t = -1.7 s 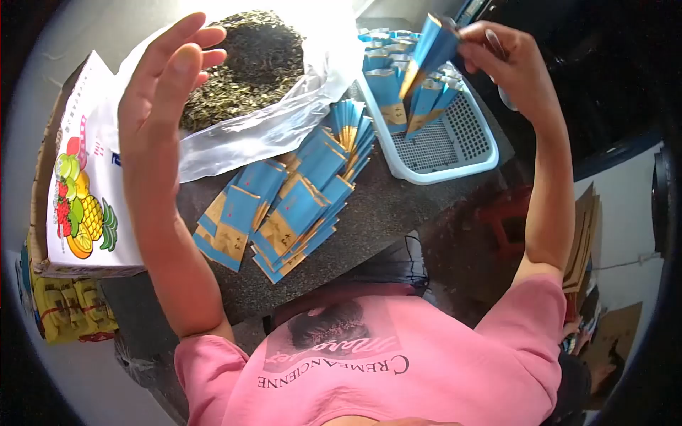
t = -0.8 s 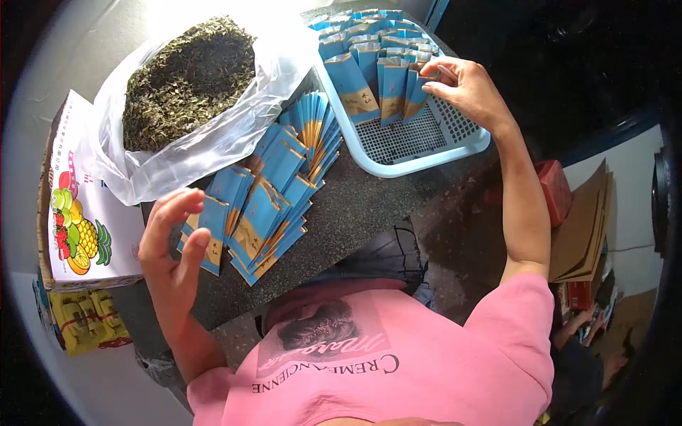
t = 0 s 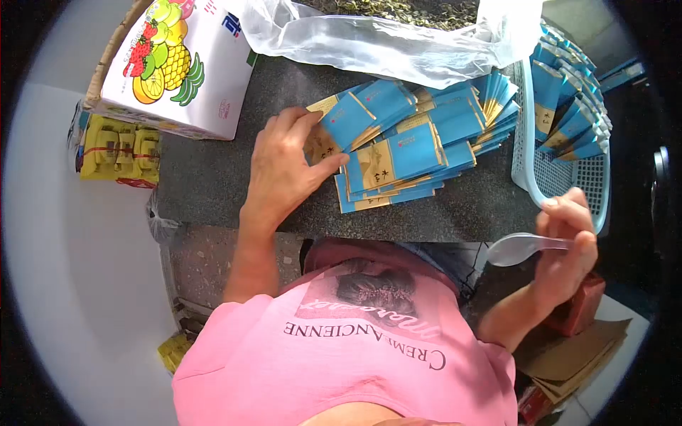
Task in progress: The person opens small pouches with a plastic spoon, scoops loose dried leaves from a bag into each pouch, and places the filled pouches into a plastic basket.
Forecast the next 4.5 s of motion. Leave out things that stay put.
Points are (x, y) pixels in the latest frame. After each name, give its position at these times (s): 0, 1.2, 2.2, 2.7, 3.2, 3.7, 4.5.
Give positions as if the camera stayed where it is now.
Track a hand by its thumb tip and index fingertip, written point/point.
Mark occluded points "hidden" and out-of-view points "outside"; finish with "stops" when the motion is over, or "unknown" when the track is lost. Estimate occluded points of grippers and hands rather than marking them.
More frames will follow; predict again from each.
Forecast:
clear plastic spoon: (530, 247) (503, 226) (543, 130) outside outside outside outside
blue and gold pouch: (336, 128) (404, 204) (460, 111) outside outside outside outside
left hand: (339, 156)/(318, 119) (402, 209)/(395, 147) (454, 141)/(472, 81) outside outside outside outside
right hand: (594, 243)/(546, 204) (534, 231)/(518, 225) (580, 108)/(547, 119) unknown

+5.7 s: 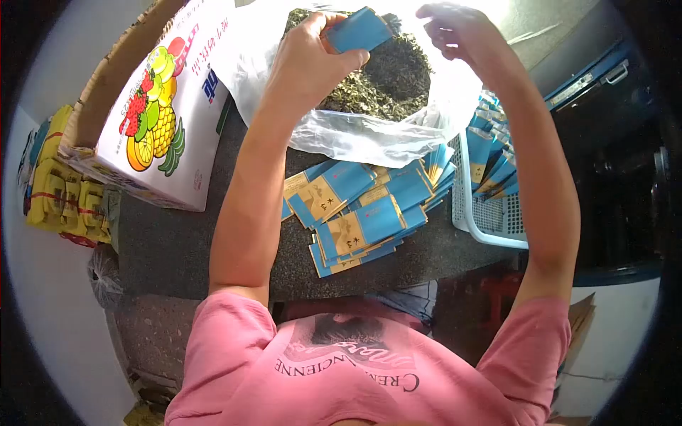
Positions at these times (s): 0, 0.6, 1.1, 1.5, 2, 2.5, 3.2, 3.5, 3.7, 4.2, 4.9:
clear plastic spoon: (408, 23) (411, 59) (405, 40) (409, 30) (431, 33) (446, 57) (585, 253) (576, 256) (570, 257) (557, 261) (489, 285)
blue and gold pouch: (355, 33) (358, 35) (350, 34) (365, 42) (364, 31) (361, 27) (550, 188) (526, 195) (514, 198) (513, 200) (512, 204)
left hand: (361, 57)/(341, 26) (364, 51)/(347, 24) (353, 53)/(335, 28) (365, 63)/(350, 32) (376, 52)/(351, 21) (386, 50)/(362, 19) (554, 243)/(568, 216) unknown
right hand: (436, 10)/(424, 14) (418, 47)/(412, 50) (421, 36)/(407, 36) (423, 22)/(408, 26) (449, 28)/(442, 24) (460, 49)/(447, 45) (589, 211)/(584, 208) unknown

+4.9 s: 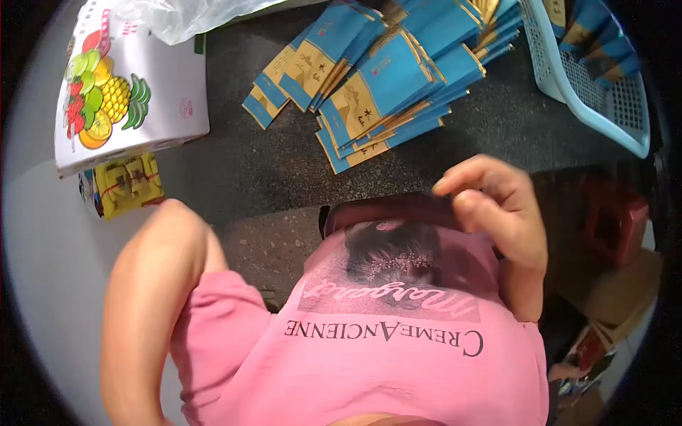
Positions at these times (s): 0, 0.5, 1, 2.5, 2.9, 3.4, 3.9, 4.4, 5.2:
clear plastic spoon: (594, 213) (462, 219) (498, 194) hidden hidden outside hidden hidden hidden
blue and gold pouch: (323, 55) (326, 43) (305, 60) outside hidden hidden hidden hidden hidden
right hand: (461, 197)/(444, 190) (464, 167)/(428, 189) (545, 158)/(508, 172) unknown

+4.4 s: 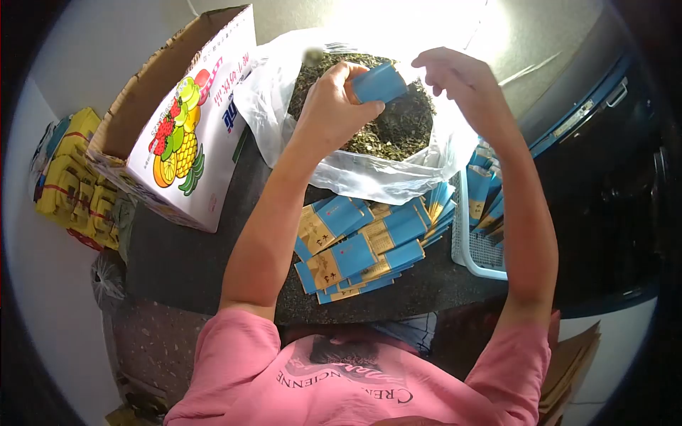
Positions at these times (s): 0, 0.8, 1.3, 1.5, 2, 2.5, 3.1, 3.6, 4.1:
clear plastic spoon: (412, 70) (410, 73) (400, 68) (420, 74) (395, 99) (416, 73) (447, 76) (546, 216) hidden
blue and gold pouch: (376, 85) (351, 75) (366, 81) (364, 77) (360, 76) (373, 87) (381, 65) (498, 153) (533, 244)
left hand: (379, 105)/(366, 78) (355, 96)/(338, 69) (370, 101)/(357, 74) (366, 97)/(353, 68) (363, 97)/(349, 68) (375, 109)/(362, 76) (386, 83)/(375, 73) (483, 176)/(475, 175) (466, 236)/(491, 201)
right hand: (433, 67)/(416, 67) (427, 65)/(414, 71) (420, 61)/(404, 66) (440, 65)/(430, 65) (410, 91)/(401, 94) (437, 62)/(423, 68) (469, 69)/(458, 62) (540, 174)/(531, 156) (553, 241)/(548, 242)

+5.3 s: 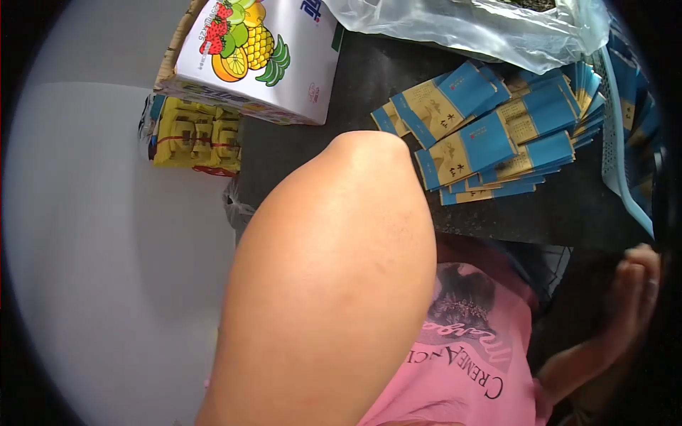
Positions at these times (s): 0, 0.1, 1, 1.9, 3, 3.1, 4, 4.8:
clear plastic spoon: hidden (599, 268) hidden hidden hidden hidden hidden (628, 269)
left hand: (412, 382)/(421, 367) (423, 383)/(429, 366) (497, 320)/(476, 308) (484, 265)/(470, 257) (427, 246)/(435, 246) (433, 248)/(442, 247) (445, 258)/(447, 235) (530, 330)/(547, 309)
right hand: (640, 258)/(637, 245) (581, 260)/(578, 248) (442, 315)/(424, 263) (570, 273)/(571, 228) (420, 325)/(427, 175) (445, 306)/(454, 187) (413, 344)/(445, 211) unknown

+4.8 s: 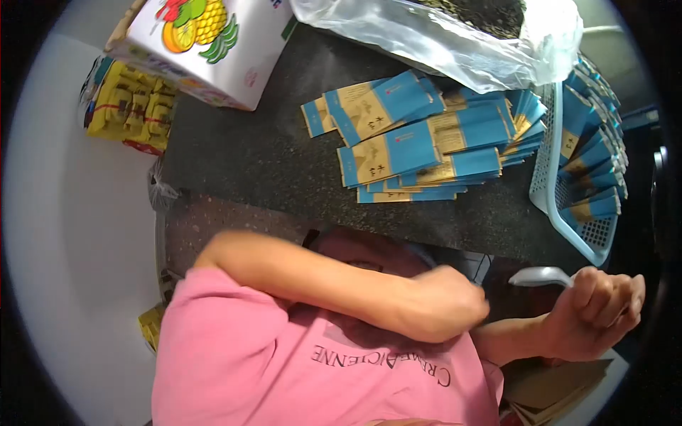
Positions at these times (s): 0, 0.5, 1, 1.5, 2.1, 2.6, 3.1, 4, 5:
clear plastic spoon: (554, 278) (479, 242) (431, 230) (376, 186) (541, 218) (516, 221) (570, 85) outside hidden
blue and gold pouch: (378, 108) (378, 108) (388, 101) (367, 93) (425, 187) (439, 213) (489, 78) outside outside
left hand: (449, 329)/(466, 310) (464, 244)/(474, 241) (387, 130)/(373, 84) (370, 118)/(355, 73) (414, 236)/(426, 140) (436, 249)/(468, 171) (488, 121)/(482, 40) outside outside
right hand: (635, 314)/(625, 314) (511, 265)/(503, 227) (453, 223)/(449, 219) (399, 194)/(382, 185) (592, 233)/(565, 216) (535, 202)/(517, 204) (596, 72)/(564, 74) outside outside

